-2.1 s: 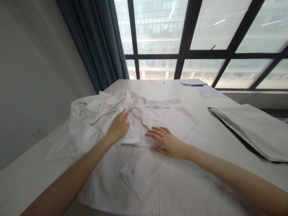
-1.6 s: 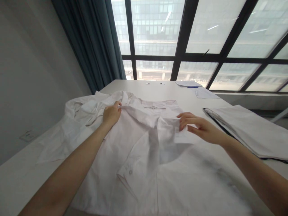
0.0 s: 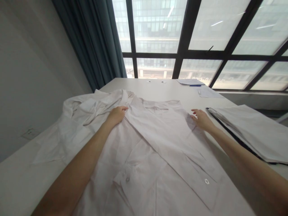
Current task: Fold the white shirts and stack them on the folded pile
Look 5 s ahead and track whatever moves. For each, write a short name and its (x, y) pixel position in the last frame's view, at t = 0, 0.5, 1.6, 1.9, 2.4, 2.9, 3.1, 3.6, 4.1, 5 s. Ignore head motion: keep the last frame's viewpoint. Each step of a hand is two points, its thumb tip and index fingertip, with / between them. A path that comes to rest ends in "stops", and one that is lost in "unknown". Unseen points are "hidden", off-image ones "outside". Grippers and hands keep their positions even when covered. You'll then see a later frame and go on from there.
left hand: (123, 110)/(128, 109) (129, 106)/(128, 107) (137, 109)/(136, 105) (135, 107)/(133, 103) (131, 102)/(133, 100) (141, 105)/(139, 102) (139, 105)/(135, 101) (132, 108)/(133, 105) (125, 108)/(124, 109) (125, 119)/(131, 112)
right hand: (191, 115)/(191, 111) (186, 113)/(187, 113) (170, 128)/(168, 121) (171, 127)/(168, 122) (170, 128)/(167, 121) (170, 128)/(167, 121) (170, 129)/(168, 121) (170, 129)/(167, 121) (170, 129)/(168, 121) (179, 169)/(177, 170)

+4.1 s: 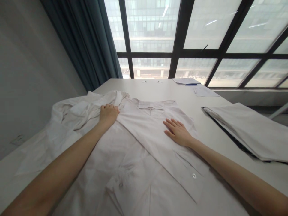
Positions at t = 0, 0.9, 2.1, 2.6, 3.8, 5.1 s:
left hand: (119, 110)/(118, 111) (119, 122)/(126, 114) (110, 116)/(117, 114) (123, 122)/(128, 118) (122, 121)/(126, 117) (139, 150)/(145, 131)
right hand: (165, 130)/(163, 122) (175, 173)/(172, 175) (170, 179)/(173, 182) (168, 179)/(172, 182) (170, 182)/(170, 179) (186, 159)/(190, 159)

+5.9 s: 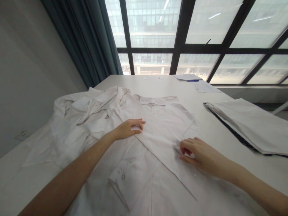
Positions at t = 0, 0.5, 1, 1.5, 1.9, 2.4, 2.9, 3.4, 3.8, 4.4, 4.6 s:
left hand: (142, 132)/(141, 131) (143, 138)/(147, 125) (143, 134)/(148, 124) (143, 134)/(148, 124) (143, 133)/(148, 124) (160, 147)/(162, 132) (134, 116)/(132, 108) (148, 112)/(141, 105) (140, 104)/(133, 100) (154, 137)/(153, 125) (153, 141)/(151, 127)
right hand: (181, 157)/(186, 158) (174, 176)/(181, 181) (169, 163)/(160, 154) (170, 163)/(161, 153) (170, 163)/(161, 153) (173, 159)/(164, 144) (173, 159)/(166, 142) (173, 159)/(166, 142) (173, 159)/(166, 141) (172, 158)/(165, 143) (171, 167)/(159, 152)

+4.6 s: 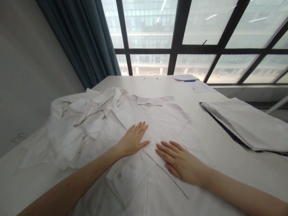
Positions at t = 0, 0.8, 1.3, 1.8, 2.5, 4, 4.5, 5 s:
white button-up shirt: (148, 152) (148, 152) (148, 152) (148, 152) (148, 152) (155, 149) (155, 142) (160, 164)
left hand: (149, 141)/(148, 127) (149, 145)/(155, 137) (150, 152)/(156, 138) (152, 148)/(155, 138) (135, 159)/(142, 145) (134, 98)/(131, 97) (125, 94)/(123, 93) (92, 171)/(114, 168)
right hand: (166, 165)/(155, 151) (182, 144)/(179, 140) (180, 146)/(176, 139) (182, 142)/(178, 135) (188, 137)/(184, 130) unknown

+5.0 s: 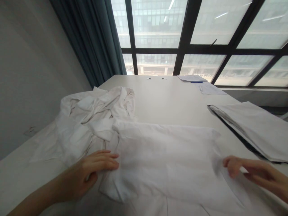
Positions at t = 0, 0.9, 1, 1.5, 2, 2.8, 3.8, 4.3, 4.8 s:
white button-up shirt: (166, 168) (164, 143) (164, 145) (164, 144) (165, 146) (164, 147) (163, 147) (163, 149) (167, 152)
left hand: (98, 170)/(120, 169) (123, 106)/(123, 104) (125, 109)/(125, 102) (129, 156)/(134, 143) (111, 152)/(125, 147) (136, 169)/(140, 167) (134, 176)/(150, 173) (135, 202)/(155, 191) (147, 160)/(155, 146)
right hand: (239, 170)/(235, 172) (204, 112)/(203, 112) (203, 112)/(201, 108) (211, 144)/(209, 137) (224, 141)/(221, 142) (194, 173)/(187, 169) (191, 179)/(176, 165) (202, 162)/(193, 161) (179, 174)/(165, 162)

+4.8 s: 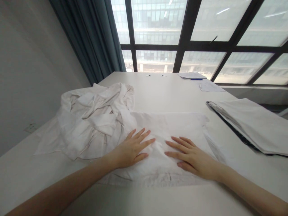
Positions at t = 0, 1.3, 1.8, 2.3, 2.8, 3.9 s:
left hand: (147, 153)/(155, 140) (125, 111)/(125, 107) (135, 112)/(140, 109) (144, 125)/(144, 115) (134, 121)/(133, 112) (143, 129)/(146, 121)
right hand: (177, 165)/(164, 154) (199, 114)/(197, 112) (190, 116)/(187, 110) (180, 125)/(179, 117) (188, 123)/(189, 116) (185, 125)/(179, 121)

